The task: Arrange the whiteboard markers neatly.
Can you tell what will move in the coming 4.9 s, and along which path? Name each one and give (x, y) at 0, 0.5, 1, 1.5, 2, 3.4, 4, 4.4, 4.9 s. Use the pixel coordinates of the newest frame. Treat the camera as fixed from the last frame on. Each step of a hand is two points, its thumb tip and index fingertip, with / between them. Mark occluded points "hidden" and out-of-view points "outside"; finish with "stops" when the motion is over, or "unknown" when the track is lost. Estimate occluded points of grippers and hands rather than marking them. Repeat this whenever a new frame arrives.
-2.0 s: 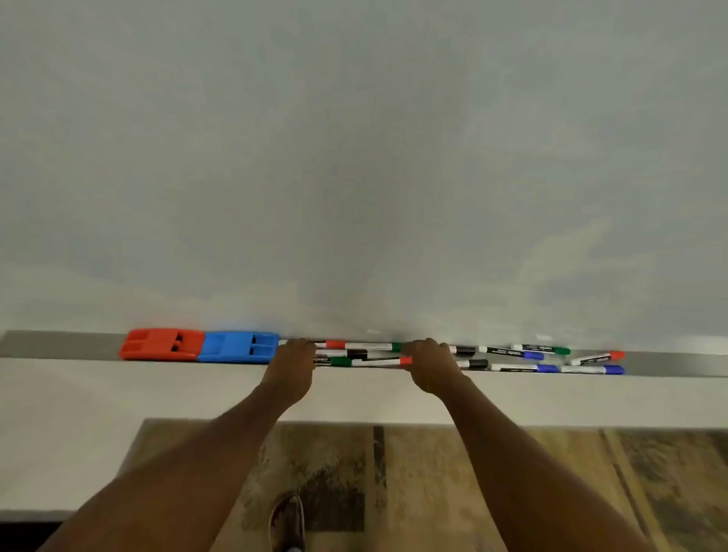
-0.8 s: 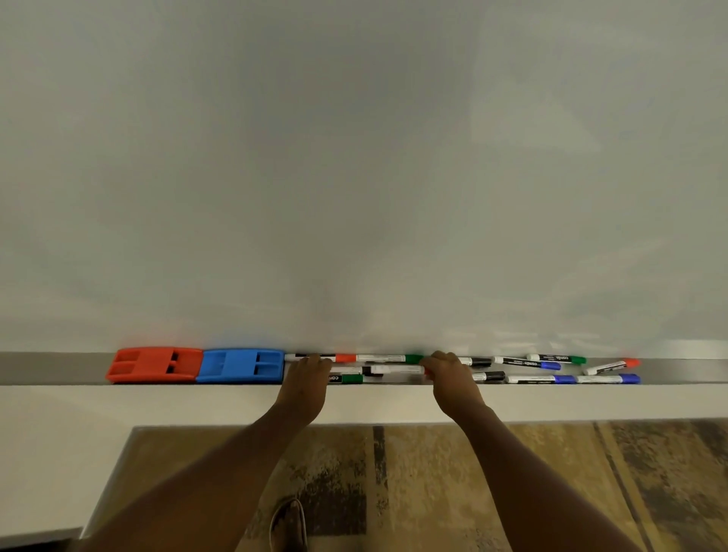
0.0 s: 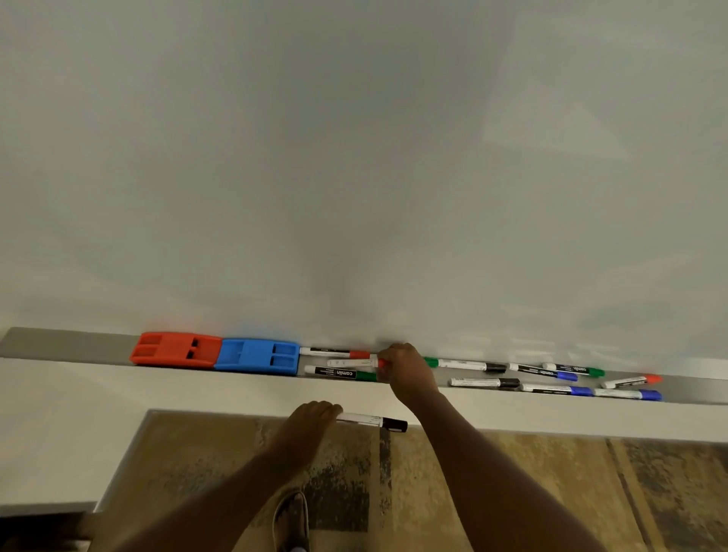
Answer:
red-capped marker: (357, 363) (339, 368) stops
black-capped marker: (372, 421) (370, 407) (385, 393) (423, 388) (489, 371) (484, 374) stops
green-capped marker: (340, 373) (340, 373) (340, 373) (340, 373) (337, 373) (383, 377) (418, 367) (410, 367) (412, 357)
left hand: (327, 426)/(343, 400) (328, 417)/(340, 392) (352, 404)/(357, 383) (392, 402)/(392, 381) (357, 383)/(369, 377) (392, 383)/(401, 374) (388, 358)/(393, 358) (339, 383)/(350, 376) (332, 390)/(344, 372)
right hand: (379, 366)/(374, 359) (408, 362)/(399, 361) (416, 390)/(412, 384) (460, 393)/(447, 383) (534, 382)/(523, 368) (393, 391)/(411, 368) (426, 370)/(445, 370) (436, 366)/(454, 375) (456, 370)/(470, 373)

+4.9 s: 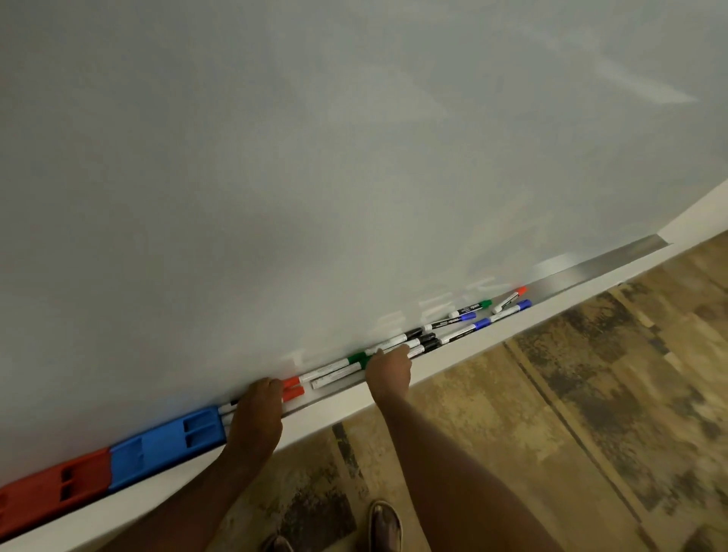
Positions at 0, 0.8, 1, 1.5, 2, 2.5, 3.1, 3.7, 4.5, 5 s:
blue-capped marker: (511, 311) (517, 308) (517, 307) (521, 307) (485, 305) (462, 325) stops
green-capped marker: (470, 308) (470, 308) (470, 308) (470, 308) (470, 308) (470, 308) (477, 310) (481, 302) (365, 365) (350, 370)
left hand: (271, 434)/(278, 410) (350, 385)/(359, 370) (359, 380)/(372, 367) (367, 376)/(381, 363) (370, 371)/(386, 361) (364, 379)/(376, 366) (354, 396)/(359, 383) (343, 414)/(349, 397) (330, 429)/(334, 413) (309, 430)/(314, 407)
right hand: (383, 355)/(396, 351) (522, 321)/(509, 304) (515, 319)/(502, 302) (511, 316)/(504, 305) (472, 325)/(458, 318) (460, 335)/(457, 331) (487, 311)/(478, 310) (503, 313)/(489, 303) (387, 370)/(369, 361) (374, 373)/(358, 369)

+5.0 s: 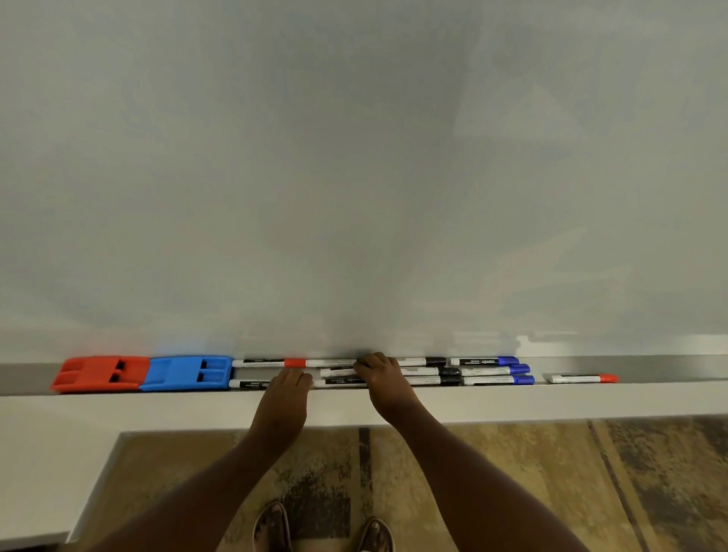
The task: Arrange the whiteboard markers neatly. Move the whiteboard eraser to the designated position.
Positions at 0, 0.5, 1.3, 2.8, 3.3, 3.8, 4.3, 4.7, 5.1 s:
red whiteboard eraser: (100, 373) (100, 373) (100, 373) (100, 373) (100, 373) (100, 373) (100, 373) (100, 373) (119, 373)
red-capped marker: (584, 378) (584, 378) (583, 379) (328, 366) (288, 368) (262, 373) (289, 376) (276, 377) (276, 377)
left hand: (294, 411)/(305, 392) (298, 407)/(311, 390) (348, 411)/(356, 396) (257, 429)/(269, 404) (207, 422)/(216, 398) (191, 423)/(202, 396) (163, 406)/(177, 382) (126, 378)/(135, 372) (50, 376)/(57, 376)
right hand: (376, 385)/(362, 375) (406, 380)/(396, 366) (583, 383)/(569, 369) (338, 380)/(324, 365) (285, 387)/(274, 376) (273, 392)/(260, 380) (242, 389)/(231, 379) (183, 385)/(178, 376) (125, 386)/(136, 381)

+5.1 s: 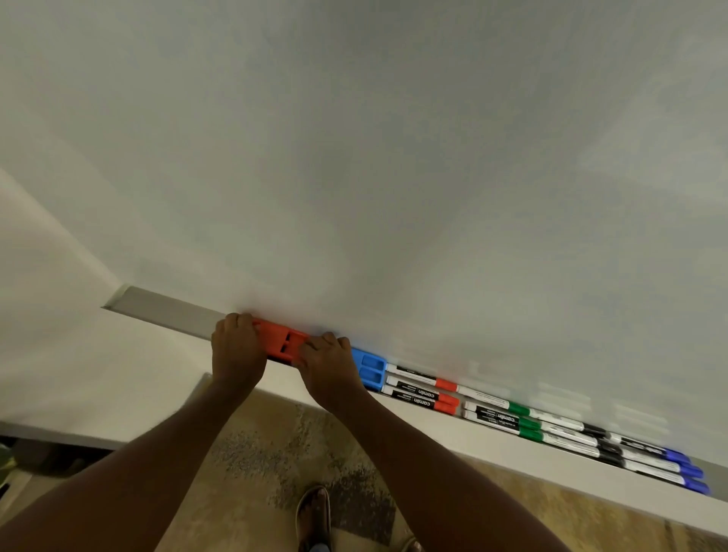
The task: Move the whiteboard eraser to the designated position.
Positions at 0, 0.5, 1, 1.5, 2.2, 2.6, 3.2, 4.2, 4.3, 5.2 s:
red whiteboard eraser: (276, 340) (273, 340) (274, 336) (315, 347) (455, 383) (538, 411) (633, 443) outside outside outside
left hand: (244, 334)/(246, 335) (230, 332)/(233, 338) (237, 307)/(232, 328) (278, 325)/(280, 334) (435, 367)/(437, 374) (525, 395)/(524, 398) (586, 413)/(589, 427) (635, 452)/(627, 443) (631, 452)/(622, 444) (593, 449)/(591, 439)
right hand: (299, 362)/(307, 359) (306, 362)/(295, 354) (302, 372)/(289, 359) (364, 380)/(348, 373) (513, 431)/(499, 416) (598, 468)/(583, 449) (705, 506)/(683, 477) outside outside outside

